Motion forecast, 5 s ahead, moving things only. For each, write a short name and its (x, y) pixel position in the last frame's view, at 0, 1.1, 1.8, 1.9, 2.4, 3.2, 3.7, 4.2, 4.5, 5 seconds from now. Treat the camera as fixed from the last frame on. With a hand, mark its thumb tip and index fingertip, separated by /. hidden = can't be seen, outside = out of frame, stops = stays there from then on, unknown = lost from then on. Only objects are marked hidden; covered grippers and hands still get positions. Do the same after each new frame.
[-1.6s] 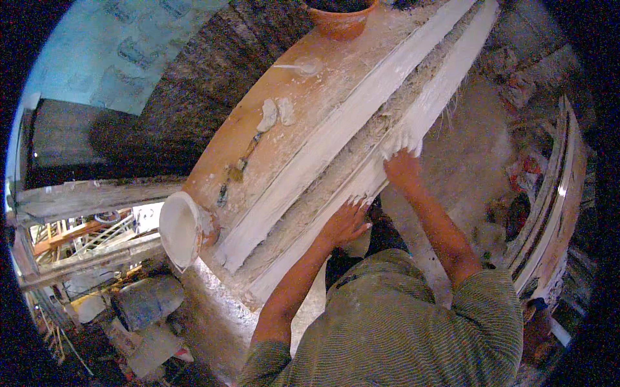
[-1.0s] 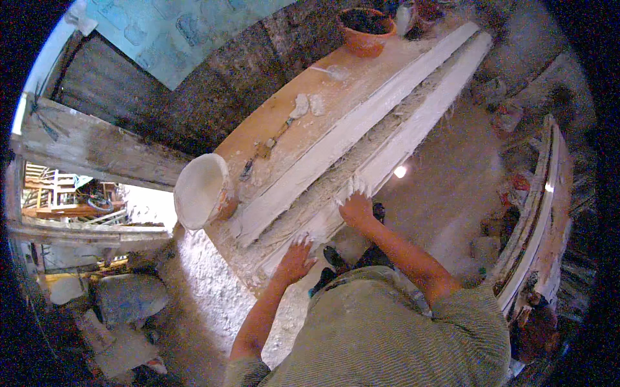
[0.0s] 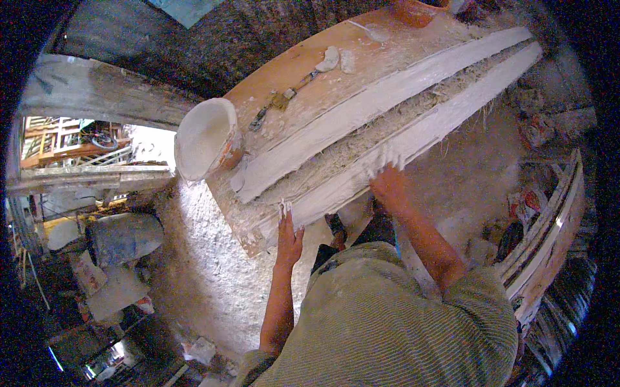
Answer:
left hand: (302, 228)/(288, 211) (286, 231)/(273, 214) (301, 229)/(287, 213) (299, 232)/(285, 216) (271, 247)/(255, 236) (295, 240)/(290, 223) (322, 217)/(324, 200) (289, 227)/(285, 206) (289, 237)/(288, 218) (314, 219)/(318, 197)
right hand: (373, 184)/(384, 174) (338, 180)/(351, 177) (422, 131)/(432, 131) (420, 137)/(429, 136) (322, 228)/(317, 203) (350, 211)/(357, 188) (335, 217)/(344, 198) (325, 232)/(331, 205) (317, 236)/(315, 210) (350, 199)/(362, 175)

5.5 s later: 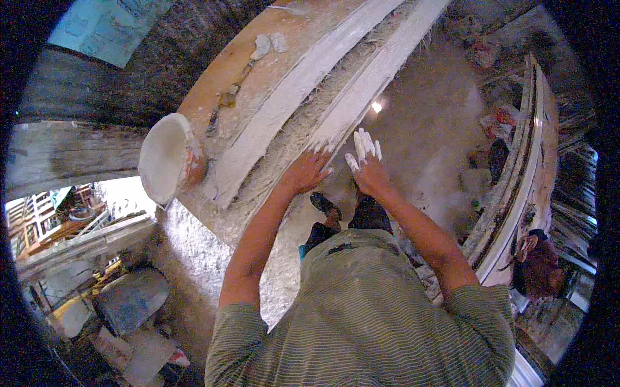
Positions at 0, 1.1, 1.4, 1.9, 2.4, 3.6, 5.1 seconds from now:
left hand: (327, 172)/(326, 152) (302, 208)/(303, 193) (300, 204)/(298, 187) (308, 198)/(308, 181) (286, 229)/(276, 210) (333, 163)/(332, 145) (412, 54)/(405, 43)
right hand: (347, 158)/(357, 133) (341, 159)/(338, 139) (339, 169)/(335, 150) (323, 192)/(315, 180) (329, 184)/(318, 157) (339, 140)/(346, 135) (417, 34)/(418, 38)

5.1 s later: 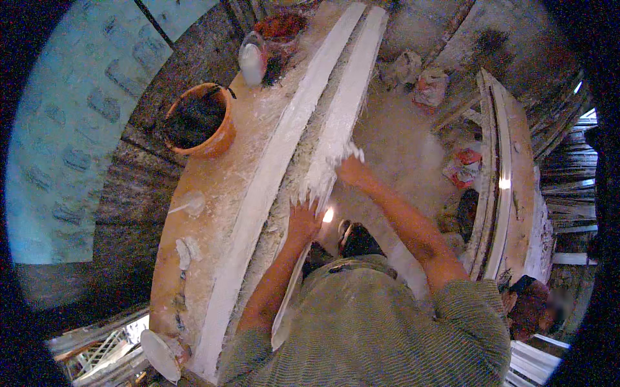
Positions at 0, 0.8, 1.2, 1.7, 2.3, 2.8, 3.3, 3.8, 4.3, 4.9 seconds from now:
left hand: (324, 213)/(316, 196) (328, 202)/(317, 187) (315, 248)/(298, 236) (299, 289)/(278, 284) (298, 291)/(278, 286) (303, 269)/(283, 259) (307, 243)/(287, 232) (304, 252)/(283, 243) (321, 241)/(303, 229) (303, 281)/(287, 269)
right hand: (328, 175)/(333, 172) (338, 157)/(344, 148) (318, 242)/(307, 216) (314, 243)/(305, 219) (315, 232)/(304, 227) (308, 229)/(302, 215) (314, 218)/(310, 205) (308, 231)/(305, 223) (320, 202)/(322, 191) (336, 169)/(335, 161)

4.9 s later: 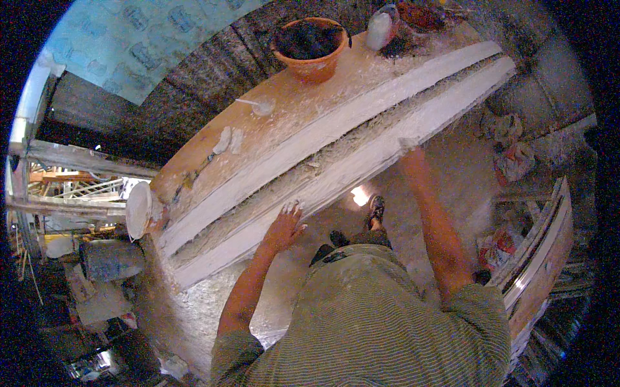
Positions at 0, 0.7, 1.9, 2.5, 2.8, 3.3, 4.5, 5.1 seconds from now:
left hand: (306, 227)/(301, 208) (345, 199)/(346, 179) (276, 239)/(265, 219) (275, 233)/(274, 213) (295, 226)/(296, 202) (310, 234)/(314, 211) (359, 189)/(356, 171) (340, 201)/(336, 184)
right hand: (399, 158)/(402, 151) (360, 187)/(365, 181) (314, 182)/(314, 175) (336, 188)/(338, 182) (315, 205)/(322, 198) (327, 200)/(334, 191) (367, 166)/(376, 159) (346, 182)/(355, 177)

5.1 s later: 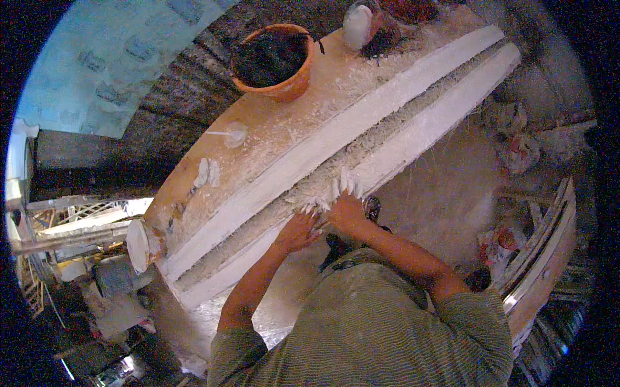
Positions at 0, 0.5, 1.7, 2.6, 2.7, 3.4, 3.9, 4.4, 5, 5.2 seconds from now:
left hand: (321, 232)/(318, 212) (350, 210)/(350, 192) (387, 192)/(389, 172) (282, 267)/(279, 250) (278, 268)/(277, 252) (275, 264)/(278, 249) (303, 243)/(309, 228) (354, 203)/(355, 182) (265, 260)/(251, 244) (271, 263)/(259, 247)
right hand: (325, 213)/(337, 203) (361, 183)/(371, 180) (427, 127)/(436, 128) (333, 223)/(345, 205) (349, 213)/(362, 202) (304, 248)/(311, 223) (342, 219)/(346, 201) (358, 214)/(375, 196) (299, 255)/(301, 229) (299, 255)/(295, 229)

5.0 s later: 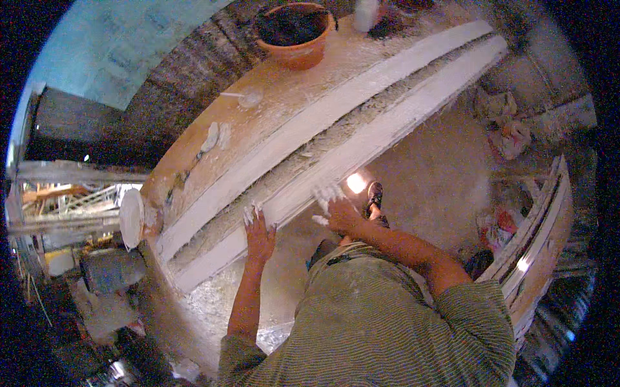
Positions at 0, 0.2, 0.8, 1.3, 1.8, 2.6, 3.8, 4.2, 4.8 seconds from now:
left hand: (275, 226)/(260, 209) (282, 230)/(269, 212) (312, 212)/(315, 195) (381, 156)/(385, 142) (426, 117)/(424, 104) (426, 121)/(424, 111) (472, 84)/(467, 75) (443, 110)/(436, 99) (386, 153)/(377, 134)
right hand: (315, 215)/(317, 186) (315, 215)/(311, 186) (346, 180)/(354, 165) (399, 134)/(402, 133) (439, 105)/(441, 105) (432, 112)/(433, 105) (480, 78)/(480, 77) (459, 88)/(460, 87) (438, 103)/(440, 91)

